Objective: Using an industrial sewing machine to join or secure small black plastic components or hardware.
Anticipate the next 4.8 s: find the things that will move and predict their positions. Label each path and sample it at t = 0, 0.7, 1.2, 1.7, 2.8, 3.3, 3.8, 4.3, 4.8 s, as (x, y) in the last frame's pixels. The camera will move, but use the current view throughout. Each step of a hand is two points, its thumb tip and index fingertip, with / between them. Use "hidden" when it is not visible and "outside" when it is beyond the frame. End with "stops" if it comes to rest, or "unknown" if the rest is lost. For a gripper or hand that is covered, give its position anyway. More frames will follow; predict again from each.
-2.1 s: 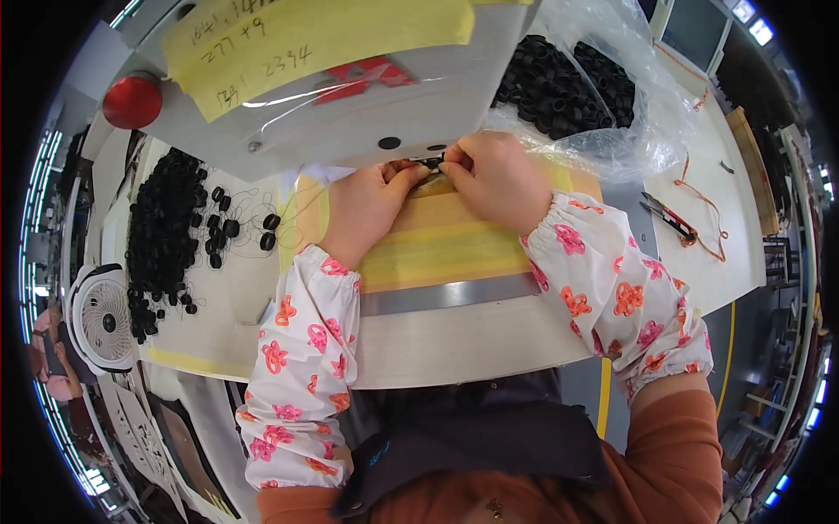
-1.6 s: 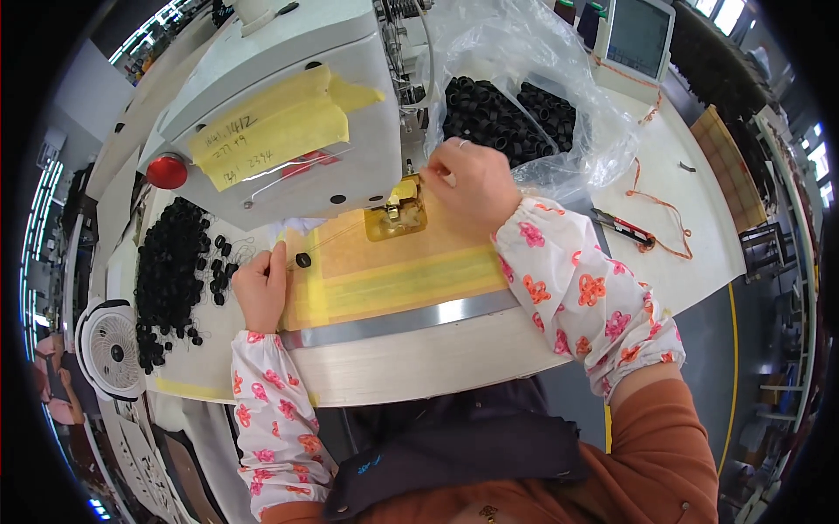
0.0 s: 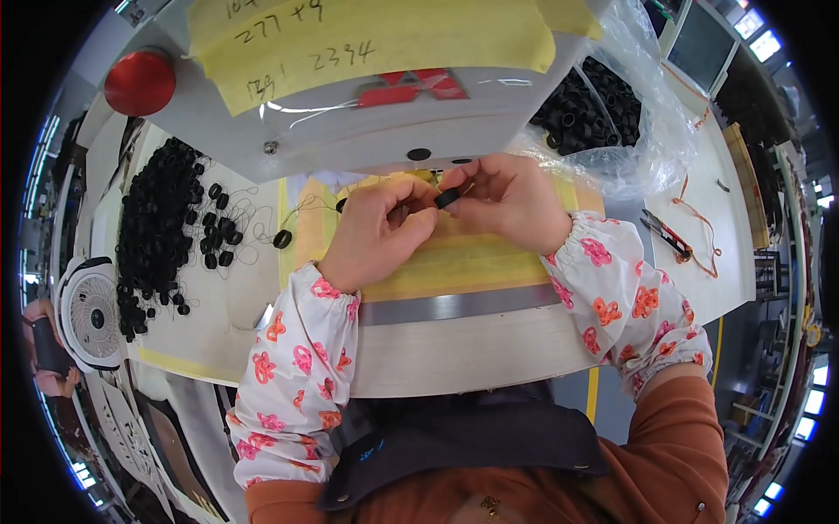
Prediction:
small black loop: (447, 198) (415, 206) (412, 209) (440, 189) (440, 171) (438, 169) (440, 170) (447, 179) (426, 280)
left hand: (426, 213)/(431, 207) (443, 216)/(433, 208) (436, 221)/(434, 208) (436, 196)/(430, 185) (427, 181)/(413, 174) (425, 175)/(418, 176) (425, 177)/(415, 175) (436, 232)/(451, 217) (434, 202)/(439, 197)
right hand: (455, 205)/(443, 181) (448, 218)/(439, 205) (446, 232)/(438, 214) (457, 197)/(460, 182) (464, 173)/(469, 169) (464, 172)/(474, 170) (457, 172)/(466, 166) (444, 191)/(460, 177) (431, 284)/(432, 272)

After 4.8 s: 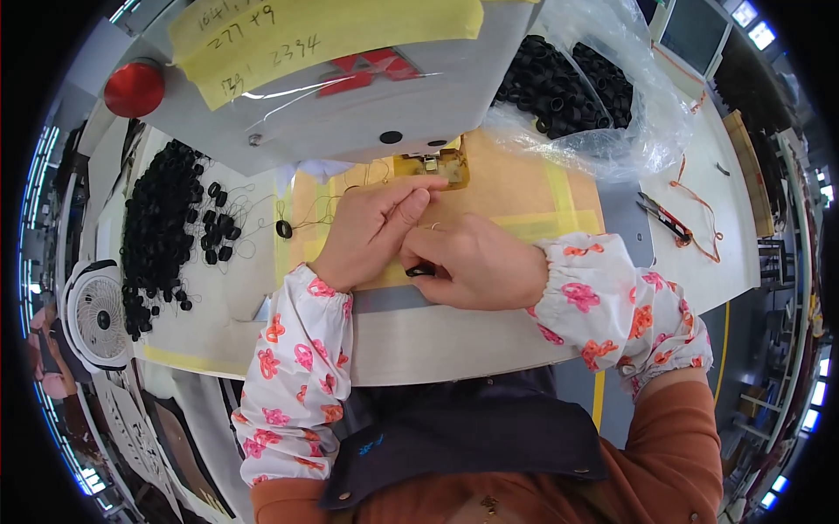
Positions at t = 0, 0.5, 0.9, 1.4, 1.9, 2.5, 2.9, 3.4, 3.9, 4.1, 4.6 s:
small black loop: (419, 270) (425, 185) (429, 171) (431, 165) (431, 163) (426, 166) (432, 165) (307, 217) (331, 192) stops
left hand: (422, 192)/(428, 186) (417, 198)/(418, 183) (417, 180)/(406, 176) (417, 172)/(407, 170) (422, 168)/(412, 163) (423, 167)/(408, 172) (425, 169)/(411, 173) (287, 204)/(284, 224) (437, 172)/(422, 151) (440, 164)/(430, 143) (432, 161)/(423, 151)
right hand: (422, 273)/(423, 261) (433, 191)/(440, 185) (447, 167)/(454, 164) (453, 164)/(458, 161) (454, 163)/(461, 160) (447, 165)/(453, 162) (448, 165)/(456, 161) (470, 115)/(483, 108) (562, 98)/(559, 88) (573, 87)/(570, 75) (462, 162)/(467, 149)

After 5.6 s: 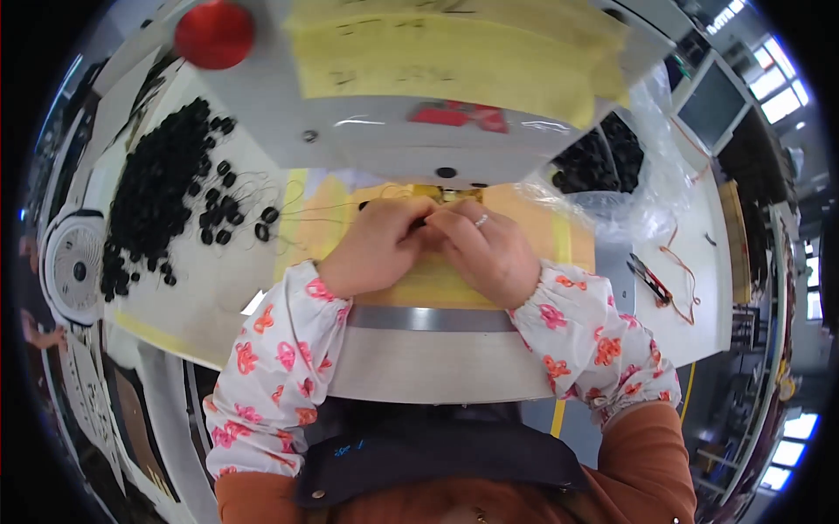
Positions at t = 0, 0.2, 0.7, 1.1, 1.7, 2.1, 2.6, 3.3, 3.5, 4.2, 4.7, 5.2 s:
small black loop: (418, 223) (442, 220) (453, 198) (451, 196) (454, 197) (446, 193) (445, 189) (438, 199) (438, 187) (469, 215) (461, 277) (455, 222)
left hand: (442, 231)/(443, 223) (449, 230)/(447, 218) (435, 214)/(430, 201) (436, 201)/(429, 194) (441, 201)/(428, 190) (433, 200)/(418, 196) (434, 194)/(418, 194) (431, 249)/(440, 244) (424, 228)/(426, 227) (440, 204)/(434, 206) (459, 236)/(440, 242) (448, 230)/(450, 210)
right hand: (453, 239)/(443, 217) (454, 238)/(453, 219) (471, 205)/(477, 198) (471, 203)/(476, 199) (474, 201)/(484, 199) (468, 201)/(478, 201) (465, 196)/(471, 192) (437, 227)/(446, 219) (440, 215)/(446, 204) (470, 228)/(475, 222) (463, 281)/(460, 271) (460, 225)/(470, 223)

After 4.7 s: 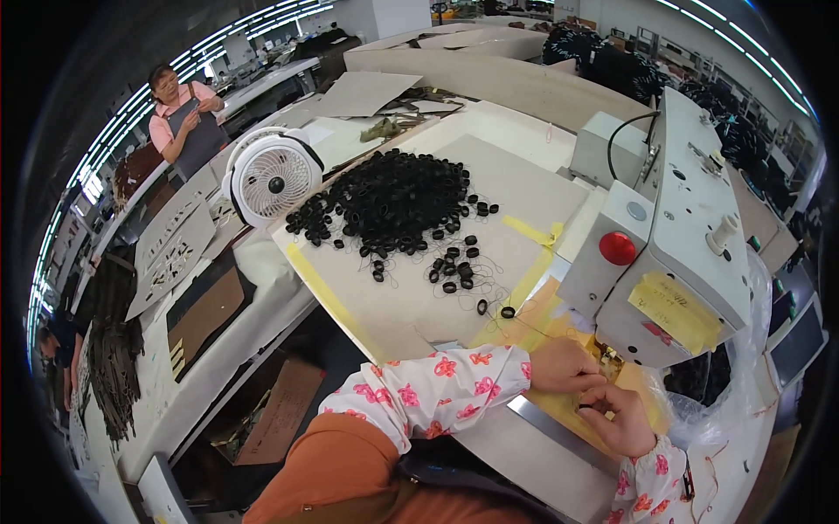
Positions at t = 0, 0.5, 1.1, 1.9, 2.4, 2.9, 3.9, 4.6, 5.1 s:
small black loop: (585, 409) (605, 374) (610, 362) (612, 360) (612, 360) (611, 357) hidden (554, 330) (554, 330)
left hand: (596, 384)/(580, 382) (591, 377)/(598, 365) (594, 360)/(588, 354) (592, 358)/(584, 350) (600, 356)/(584, 350) (597, 352)/(575, 351) (574, 355)/(586, 337) (586, 347)/(583, 346) (608, 383)/(593, 377)
right hand: (584, 412)/(586, 405) (599, 378)/(604, 380) (611, 369)/(616, 369) (614, 368)/(620, 369) (612, 367)/(619, 370) (612, 364)/(617, 365) (673, 376)/(669, 370) (667, 374)/(665, 368) (608, 385)/(613, 376)

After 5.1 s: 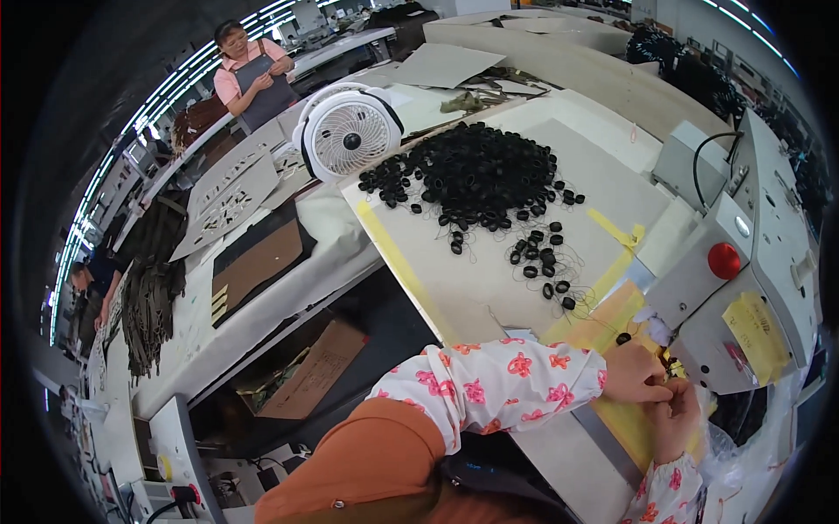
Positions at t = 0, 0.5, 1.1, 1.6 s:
left hand: (661, 395)/(646, 387) (651, 394)/(645, 387) (644, 374)/(649, 364) (649, 368)/(646, 358)
right hand: (657, 398)/(664, 389) (654, 397)/(660, 387) (652, 386)/(662, 380) (666, 382)/(670, 379)

